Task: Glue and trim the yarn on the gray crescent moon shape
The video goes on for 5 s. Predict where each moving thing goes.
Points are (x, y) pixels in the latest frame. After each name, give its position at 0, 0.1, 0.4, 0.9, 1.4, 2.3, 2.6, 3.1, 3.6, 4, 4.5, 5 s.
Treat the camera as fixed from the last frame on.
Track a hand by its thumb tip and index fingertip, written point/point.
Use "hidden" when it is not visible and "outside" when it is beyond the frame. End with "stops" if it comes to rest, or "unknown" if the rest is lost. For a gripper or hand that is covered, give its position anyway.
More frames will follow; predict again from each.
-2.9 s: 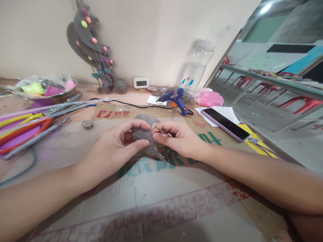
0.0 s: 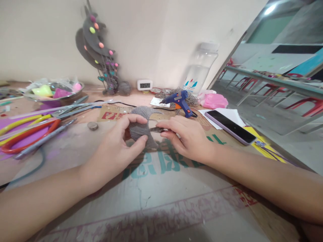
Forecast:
gray yarn-wrapped crescent moon: (141, 130) (141, 130) (141, 130) (141, 130) (139, 128) (141, 131) (141, 132) (141, 131) (141, 129) (144, 127) (147, 126) (147, 124)
small metal thread snips: (159, 130) (160, 130) (159, 130) (159, 130) (160, 128) (158, 132) (158, 131) (159, 131) (163, 128) (166, 133) (170, 128) (168, 130)
left hand: (143, 136)/(145, 123) (144, 136)/(145, 124) (144, 136)/(145, 123) (144, 135)/(145, 123) (143, 134)/(143, 120) (146, 138)/(146, 125) (146, 138)/(146, 125) (145, 138)/(145, 126) (145, 135)/(144, 121) (143, 126)/(143, 117) (151, 131)/(146, 117) (148, 131)/(146, 116)
right hand: (163, 133)/(158, 127) (163, 133)/(158, 127) (162, 133)/(158, 128) (163, 133)/(159, 126) (164, 132)/(158, 125) (163, 135)/(157, 128) (164, 134)/(157, 128) (164, 135)/(157, 128) (165, 133)/(159, 125) (156, 140)/(159, 138) (158, 131)/(167, 140) (158, 133)/(165, 140)

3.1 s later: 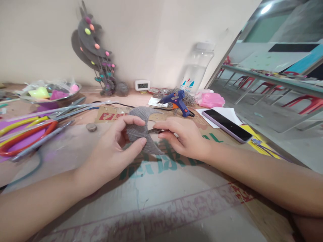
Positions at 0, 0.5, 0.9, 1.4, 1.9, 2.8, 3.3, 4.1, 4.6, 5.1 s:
gray yarn-wrapped crescent moon: (138, 131) (138, 129) (141, 127) (144, 126) (143, 125) (150, 127) (150, 128) (152, 128) (153, 137) (154, 137)
small metal thread snips: (156, 131) (159, 127) (163, 133) (166, 127) (164, 130) (169, 132) (170, 135) (170, 127) (168, 126) (166, 124)
left hand: (142, 138)/(142, 126) (142, 135)/(141, 122) (140, 127)/(140, 117) (147, 131)/(143, 117) (145, 131)/(143, 116) (152, 140)/(152, 130) (143, 128)/(151, 142) (149, 135)/(148, 144) (151, 138)/(151, 143) (150, 141)/(149, 145)
right hand: (161, 134)/(154, 128) (162, 133)/(156, 125) (152, 140)/(156, 138) (155, 131)/(164, 140) (155, 133)/(162, 140) (156, 132)/(166, 139) (156, 136)/(167, 141) (156, 129)/(168, 135) stops

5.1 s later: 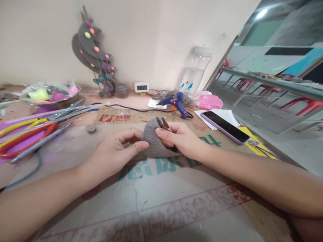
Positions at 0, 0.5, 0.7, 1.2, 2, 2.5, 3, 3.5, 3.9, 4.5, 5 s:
gray yarn-wrapped crescent moon: (152, 138) (150, 142) (150, 141) (151, 138) (152, 142) (153, 146) (157, 148) (156, 147) (151, 138) (148, 133) (148, 131)
small metal thread snips: (165, 126) (165, 128) (166, 127) (165, 128) (171, 119) (164, 128) (163, 125) (164, 126) (166, 120) (162, 136) (160, 136)
left hand: (149, 142)/(148, 146) (147, 136)/(148, 148) (145, 133)/(149, 145) (150, 140)/(155, 133) (149, 140)/(148, 125) (149, 144)/(150, 130) (153, 147)/(153, 126) (151, 149)/(151, 126) (149, 141)/(148, 121) stops
right hand: (156, 129)/(167, 138) (154, 132)/(165, 141) (155, 131)/(167, 140) (156, 130)/(168, 140) (161, 121)/(166, 129) (155, 133)/(166, 141) (158, 132)/(171, 142) (158, 134)/(169, 141) (170, 111)/(160, 125) (163, 140)/(158, 131) (163, 139)/(158, 132)

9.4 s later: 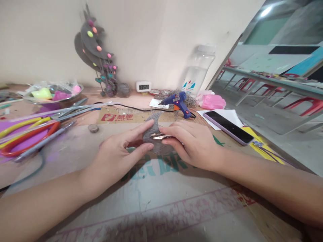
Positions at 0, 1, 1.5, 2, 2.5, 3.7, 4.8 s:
small metal thread snips: (160, 136) (160, 137) (161, 136) (160, 138) (160, 138) (167, 141) (168, 142)
left hand: (152, 144)/(151, 122) (153, 145)/(152, 122) (151, 143)/(151, 121) (153, 144)/(152, 122) (153, 144)/(152, 122) (151, 141)/(149, 123) (139, 121)/(137, 131)
right hand: (164, 140)/(162, 133) (165, 141)/(162, 134) (164, 140)/(162, 132) (164, 140)/(161, 133) (164, 140)/(161, 134) (159, 144)/(166, 147) (160, 145)/(167, 147)

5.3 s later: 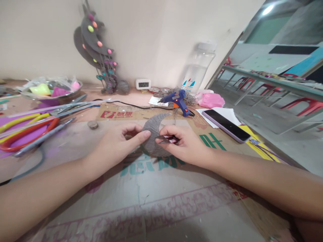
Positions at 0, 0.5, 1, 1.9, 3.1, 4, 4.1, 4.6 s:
gray yarn-wrapped crescent moon: (152, 135) (151, 137) (154, 138) (155, 142) (151, 136) (151, 136) (152, 136) (154, 140)
small metal thread snips: (167, 139) (167, 135) (164, 139) (169, 130) (166, 138) (169, 126) (168, 127) (167, 129)
left hand: (151, 130)/(148, 140) (149, 129)/(148, 142) (152, 139)/(144, 151) (159, 149)/(154, 145) (156, 144)/(154, 142) (158, 143)/(158, 135) (157, 142)/(158, 136) (155, 138)/(153, 144)
right hand: (159, 142)/(165, 144) (158, 137)/(164, 144) (155, 142)/(166, 146) (159, 135)/(172, 144) (155, 141)/(164, 144) (159, 129)/(165, 137) (158, 131)/(166, 139) (157, 132)/(167, 140)

